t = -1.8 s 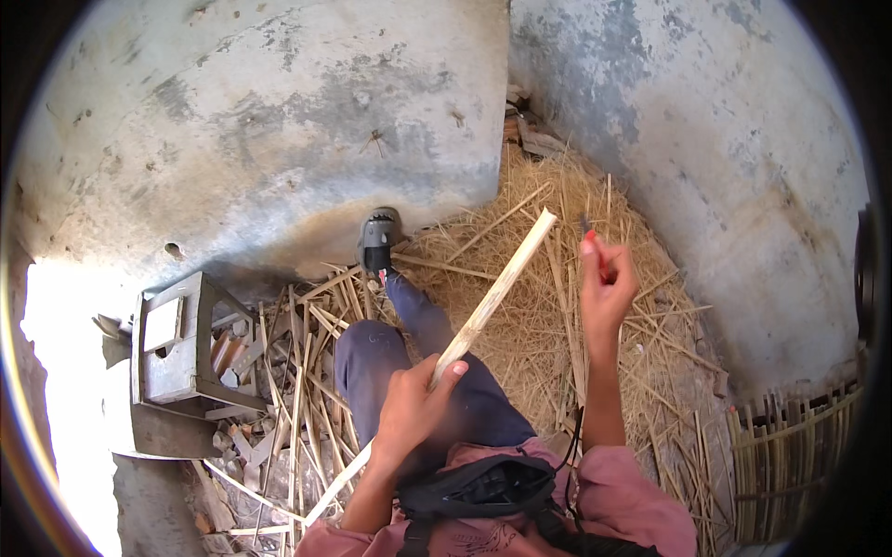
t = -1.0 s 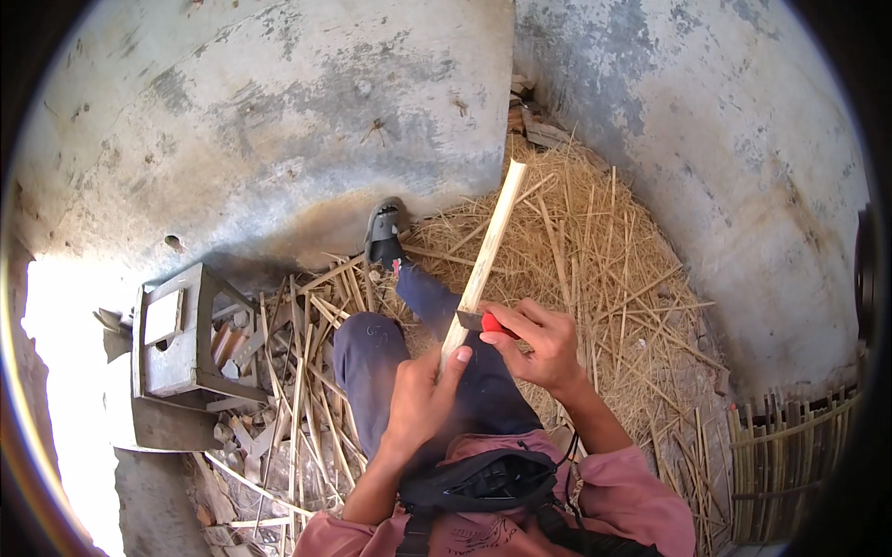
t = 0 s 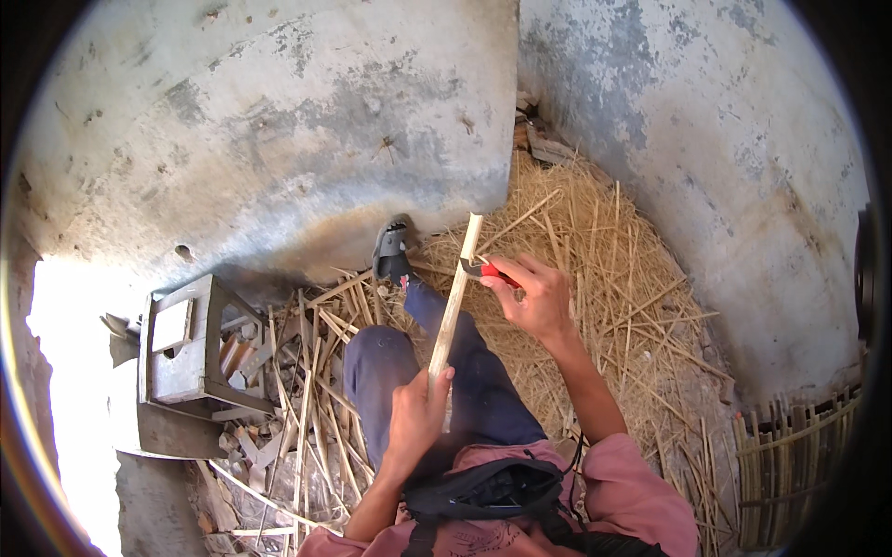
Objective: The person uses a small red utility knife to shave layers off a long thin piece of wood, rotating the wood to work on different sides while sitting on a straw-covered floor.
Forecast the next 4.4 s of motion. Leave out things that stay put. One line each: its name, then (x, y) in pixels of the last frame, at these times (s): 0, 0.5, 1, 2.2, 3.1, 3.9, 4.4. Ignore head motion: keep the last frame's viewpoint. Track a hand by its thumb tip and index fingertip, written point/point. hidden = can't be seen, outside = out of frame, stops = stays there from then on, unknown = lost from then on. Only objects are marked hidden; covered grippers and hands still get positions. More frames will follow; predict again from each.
long thin wood strip: (440, 356) (412, 360) (444, 359) (456, 368) (452, 372) (456, 376) (459, 368)
small red utility knife: (492, 272) (560, 241) (485, 336) (506, 307) (518, 286) (542, 287) (545, 292)
left hand: (450, 370)/(439, 389) (420, 378)/(410, 402) (436, 370)/(446, 399) (454, 386)/(450, 397) (454, 395)/(443, 398) (460, 384)/(446, 388) (467, 374)/(450, 379)
right hand: (483, 281)/(490, 261) (557, 243)/(553, 240) (479, 347)/(481, 326) (499, 316)/(508, 300) (510, 294)/(517, 282) (551, 300)/(549, 278) (520, 296)/(517, 282)

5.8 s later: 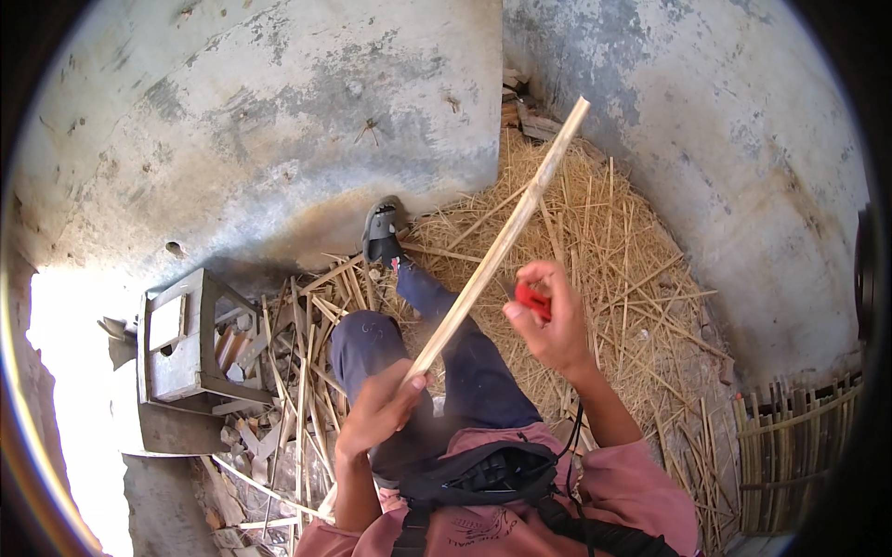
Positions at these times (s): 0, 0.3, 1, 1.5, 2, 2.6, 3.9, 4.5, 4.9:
long thin wood strip: (468, 297) (483, 275) (487, 257) (481, 235) (480, 230) (479, 231) (482, 230) stops
small red utility knife: (530, 298) (479, 334) (470, 354) (466, 349) (467, 353) stops
left hand: (421, 375)/(431, 383) (447, 375)/(447, 375) (453, 377)/(449, 365) (453, 367)/(440, 349) (454, 366)/(439, 346) (453, 366)/(425, 330) (454, 364)/(425, 326) (451, 369)/(424, 332) (452, 369)/(431, 340)
right hand: (507, 306)/(522, 274) (468, 345)/(481, 322) (464, 364)/(471, 342) (466, 362)/(465, 347) (465, 365)/(462, 353) (467, 367)/(462, 353) stops

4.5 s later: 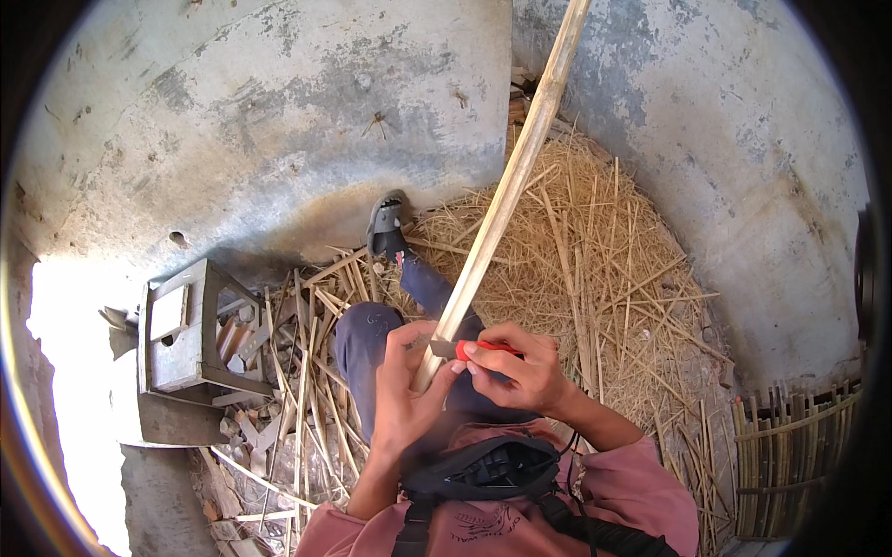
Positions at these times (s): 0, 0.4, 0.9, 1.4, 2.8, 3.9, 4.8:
long thin wood strip: (495, 223) (493, 223) (493, 223) (494, 223) (482, 234) (457, 280) (480, 252)
small red utility knife: (471, 351) (471, 351) (471, 348) (470, 347) (487, 306) (576, 266) (499, 314)
left hand: (455, 363)/(429, 325) (456, 363)/(436, 333) (457, 358)/(445, 352) (455, 357)/(443, 355) (446, 357)/(439, 361) (430, 383)/(426, 383) (448, 358)/(445, 356)
right hand: (473, 363)/(468, 350) (473, 365)/(468, 352) (472, 363)/(466, 349) (472, 362)/(465, 347) (490, 319)/(491, 306) (558, 259)/(566, 246) (471, 324)/(476, 315)

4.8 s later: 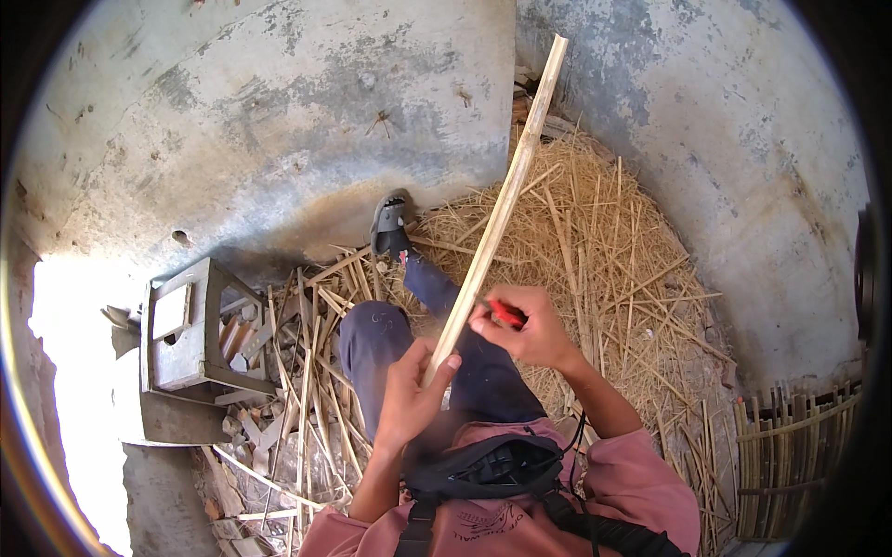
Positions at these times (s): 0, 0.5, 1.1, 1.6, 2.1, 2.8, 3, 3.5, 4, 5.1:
long thin wood strip: (486, 251) (482, 246) (469, 230) (469, 231) (474, 229) (466, 233) (462, 237) (459, 250) (463, 289) (455, 260)
small red utility knife: (505, 313) (550, 269) (469, 344) (464, 345) (468, 334) (464, 331) (463, 327) (477, 297) (513, 249) (554, 250)
left hand: (454, 356)/(450, 355) (452, 354)/(448, 356) (468, 356)/(444, 334) (462, 352)/(448, 340) (466, 346)/(446, 346) (464, 356)/(437, 351) (460, 360)/(432, 360) (457, 383)/(430, 383) (439, 398)/(428, 400) (425, 363)/(432, 363)
right hand: (477, 323)/(482, 314) (524, 278)/(537, 244) (468, 357)/(468, 336) (466, 356)/(463, 342) (470, 348)/(469, 330) (466, 342)/(465, 327) (464, 339)/(463, 324) (474, 306)/(479, 296) (500, 254)/(506, 245) (544, 259)/(544, 247)

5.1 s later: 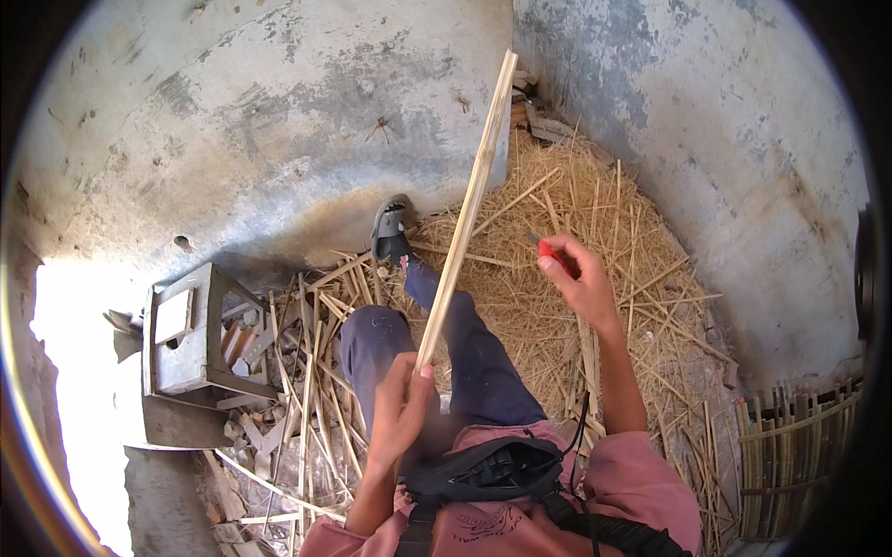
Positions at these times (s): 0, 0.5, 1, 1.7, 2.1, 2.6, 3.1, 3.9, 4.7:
long thin wood strip: (453, 265) (468, 251) (473, 250) (466, 243) (468, 245) (473, 250) (474, 251) (471, 256) (447, 277)
small red utility knife: (551, 253) (480, 321) (471, 332) (458, 352) (457, 350) (458, 347) (459, 342) (461, 332) (568, 222)
left hand: (425, 366)/(431, 367) (425, 350)/(439, 350) (431, 352)/(439, 346) (456, 362)/(441, 337) (456, 360)/(440, 346) (454, 355)/(441, 351) (451, 351)/(433, 357) (450, 348)/(427, 354) (410, 377)/(404, 390)
right hand: (540, 263)/(541, 251) (470, 335)/(481, 308) (463, 346)/(472, 322) (454, 364)/(459, 342) (454, 365)/(459, 344) (452, 361)/(462, 341) (453, 358)/(465, 335) (457, 344)/(468, 327) (561, 225)/(564, 220)

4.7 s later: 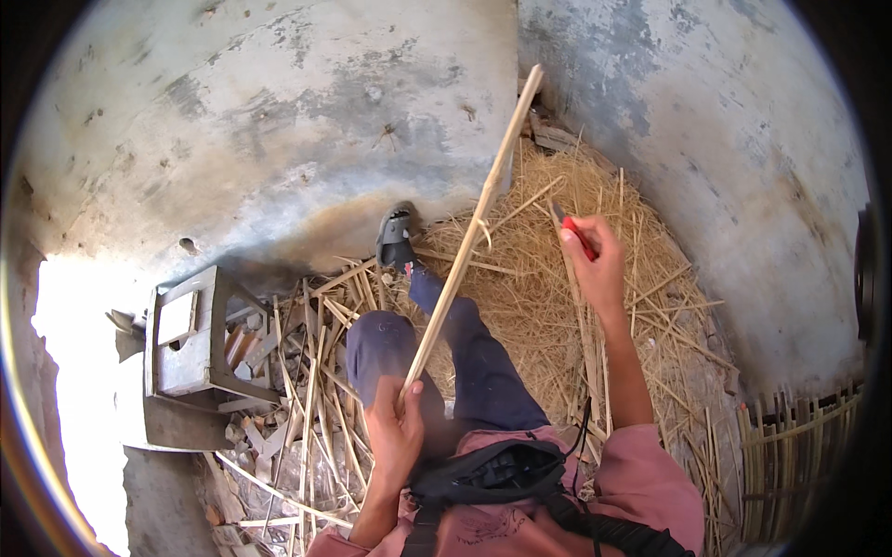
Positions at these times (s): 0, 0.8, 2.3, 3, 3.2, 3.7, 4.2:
long thin wood strip: (453, 283) (481, 263) (476, 263) stops
small red utility knife: (571, 230) (484, 330) (465, 354) (463, 351) (463, 349) (462, 348) (464, 342)
left hand: (416, 381)/(410, 394) (444, 362)/(444, 359) (466, 368)/(435, 348) (463, 365)/(427, 354) (462, 363)/(427, 354) (461, 360)/(426, 353) (461, 355)/(427, 351)
right hand: (564, 232)/(567, 228) (479, 341)/(482, 326) (464, 367)/(461, 343) (461, 364)/(461, 339) (462, 363)/(462, 338) (461, 360)/(462, 335) (459, 357)/(464, 325)

